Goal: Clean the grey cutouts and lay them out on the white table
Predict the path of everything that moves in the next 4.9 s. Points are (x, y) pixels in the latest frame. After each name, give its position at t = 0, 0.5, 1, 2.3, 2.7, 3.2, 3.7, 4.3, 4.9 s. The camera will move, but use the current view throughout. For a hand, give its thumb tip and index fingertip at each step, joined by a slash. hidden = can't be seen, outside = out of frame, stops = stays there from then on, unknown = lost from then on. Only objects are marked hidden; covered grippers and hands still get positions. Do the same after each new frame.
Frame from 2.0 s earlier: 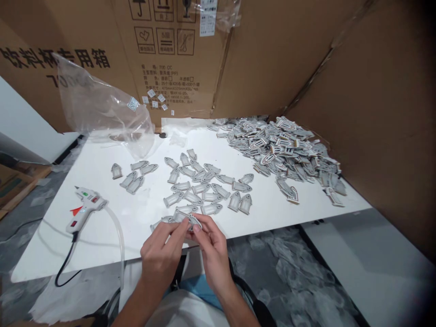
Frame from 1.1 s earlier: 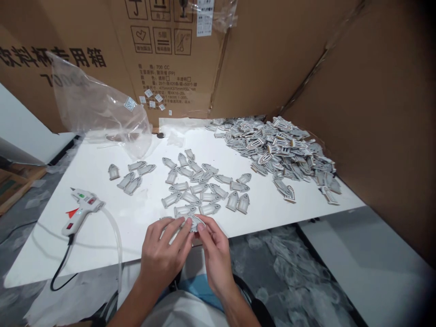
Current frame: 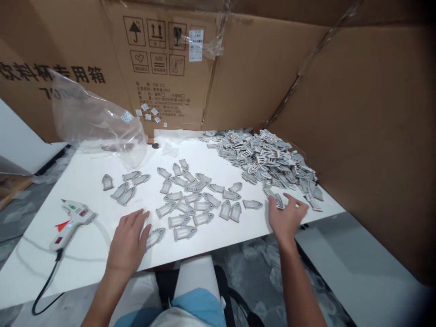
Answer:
grey arch-shaped cutout: (270, 193) (281, 199) (198, 225) (186, 233) (189, 237) (265, 197) (254, 193) stops
grey arch-shaped cutout: (279, 201) (271, 201) (275, 203) (275, 203) (275, 203) (278, 202) (280, 201) (270, 204) (181, 234)
left hand: (148, 224)/(149, 212) (141, 216)/(143, 217) (173, 243)/(180, 243) (178, 233)/(178, 231) (181, 234)/(177, 225) (152, 236)/(149, 236) (147, 245)/(148, 238) (150, 259)/(150, 244) (161, 272)/(171, 262)
right hand: (272, 198)/(282, 194) (280, 197)/(282, 197) (197, 228)/(199, 220) (192, 238)/(191, 229) (192, 238)/(194, 235) (267, 196)/(269, 195) (272, 196)/(277, 196) (274, 207)/(278, 202) (187, 237)/(189, 223)

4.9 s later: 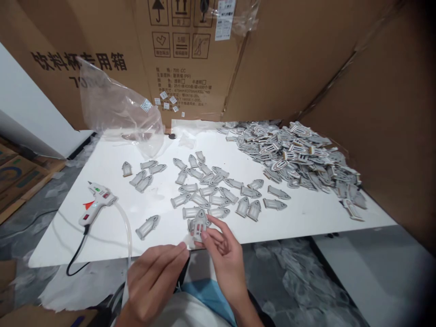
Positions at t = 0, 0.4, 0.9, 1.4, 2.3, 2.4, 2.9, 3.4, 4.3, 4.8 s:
grey arch-shaped cutout: (200, 227) (193, 233) (192, 234) (193, 240) (279, 225) (273, 222) (271, 214) stops
grey arch-shaped cutout: (352, 210) (352, 210) (352, 210) (352, 210) (352, 210) (352, 210) hidden hidden (204, 219) (188, 229)
left hand: (176, 260)/(187, 253) (186, 236)/(193, 235) (189, 236)/(198, 240) (188, 233)/(195, 227) (162, 220)/(161, 213) (159, 216)/(156, 207) (147, 212)/(143, 200) (167, 209)/(168, 201) (170, 204)/(166, 203) (185, 223)/(182, 226)
right hand: (204, 231)/(205, 217) (200, 237)/(196, 221) (199, 237)/(193, 224) (200, 239)/(195, 226) (281, 225)/(280, 218) (275, 221)/(274, 216) unknown

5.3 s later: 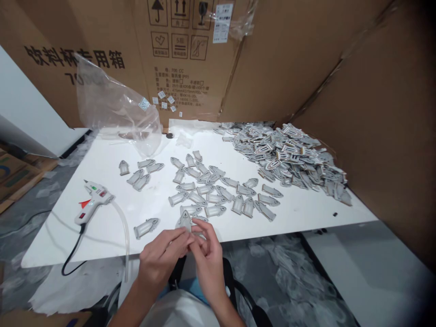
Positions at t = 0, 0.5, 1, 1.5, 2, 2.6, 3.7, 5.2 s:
grey arch-shaped cutout: (185, 223) (188, 220) (221, 230) (226, 224) stops
grey arch-shaped cutout: (266, 174) (266, 174) (266, 174) (266, 174) (269, 174) (206, 210) (200, 220) (237, 168)
left hand: (181, 240)/(188, 233) (189, 240)/(194, 234) (159, 211)/(158, 207) (159, 205)/(153, 203) (147, 215)/(141, 215) (186, 222)/(195, 220) (199, 241)/(206, 221) (157, 210)/(156, 209)
right hand: (190, 234)/(193, 221) (195, 231)/(196, 220) (226, 231)/(225, 225) (272, 207)/(271, 205) (271, 173)/(272, 174) (210, 227)/(210, 220) (209, 229)/(213, 231) (228, 179)/(230, 181)

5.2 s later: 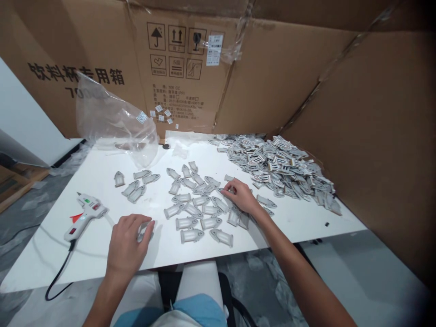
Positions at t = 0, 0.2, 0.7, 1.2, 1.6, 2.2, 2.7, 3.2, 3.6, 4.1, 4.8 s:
grey arch-shaped cutout: hidden hidden hidden hidden hidden hidden (211, 186) (216, 172) stops
grey arch-shaped cutout: hidden hidden hidden hidden hidden hidden hidden hidden (264, 181) (265, 182) (205, 241)
left hand: (151, 223)/(151, 222) (152, 223)/(151, 223) (150, 226)/(148, 225) (148, 227)/(147, 226) (148, 227)/(146, 225) (148, 227)/(146, 226) (145, 228)/(144, 227) (151, 217)/(150, 213) (159, 208)/(161, 198) (153, 207)/(152, 202) (182, 238)/(177, 233)
right hand: (223, 190)/(225, 192) (222, 195)/(225, 192) (236, 177)/(238, 178) (231, 174)/(234, 177) (235, 177)/(233, 178) (229, 176)/(228, 176) (210, 185)/(212, 185) (220, 167)/(222, 167) (260, 181)/(261, 176) (260, 179)/(264, 179) (213, 227)/(199, 219)

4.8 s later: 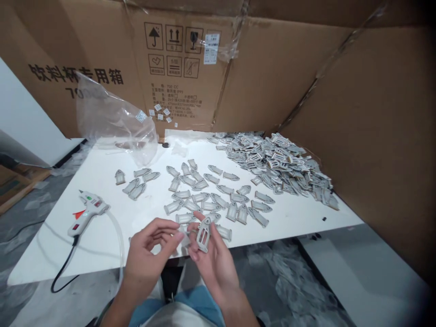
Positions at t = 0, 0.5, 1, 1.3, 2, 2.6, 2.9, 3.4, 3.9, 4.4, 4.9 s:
grey arch-shaped cutout: (204, 233) (183, 271) (177, 278) (177, 263) (176, 245) (286, 225) (284, 215) (283, 215) stops
grey arch-shaped cutout: hidden hidden hidden hidden hidden hidden hidden (259, 177) (257, 182) (194, 224) (175, 248)
left hand: (181, 231)/(177, 226) (183, 261)/(187, 258) (180, 266)/(185, 262) (181, 255)/(183, 253) (179, 247)/(173, 236) (168, 240)/(165, 236) (158, 238)/(154, 236) (145, 210)/(145, 208) (148, 207)/(149, 205) (148, 215)/(149, 211) (173, 243)/(177, 241)
right hand: (211, 220)/(198, 213) (190, 245)/(176, 236) (186, 250)/(173, 241) (185, 241)/(171, 231) (181, 236)/(173, 234) (284, 216)/(290, 217) (283, 207)/(282, 206) (253, 176)/(260, 184) (252, 175)/(259, 182) (196, 230)/(199, 217) (177, 259)/(178, 233)

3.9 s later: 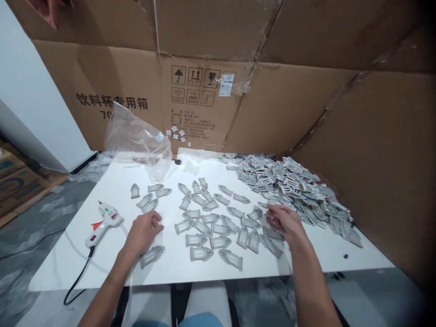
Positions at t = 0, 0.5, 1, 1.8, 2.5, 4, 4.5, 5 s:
grey arch-shaped cutout: (268, 210) (208, 252) (190, 278) (270, 273) (267, 267) (257, 259) stops
grey arch-shaped cutout: hidden hidden hidden hidden hidden (275, 205) (259, 216) (199, 272)
left hand: (159, 225)/(160, 222) (163, 235)/(162, 231) (186, 268)/(189, 266) (161, 249)/(158, 243) (158, 242)/(154, 239) (151, 220)/(149, 222) (162, 239)/(159, 235) (188, 270)/(195, 270)
right hand: (263, 202)/(270, 209) (207, 257)/(209, 241) (190, 286)/(189, 257) (265, 268)/(267, 263) (265, 261)/(268, 266) (272, 205)/(278, 211) (256, 209)/(259, 211) (205, 264)/(202, 255)

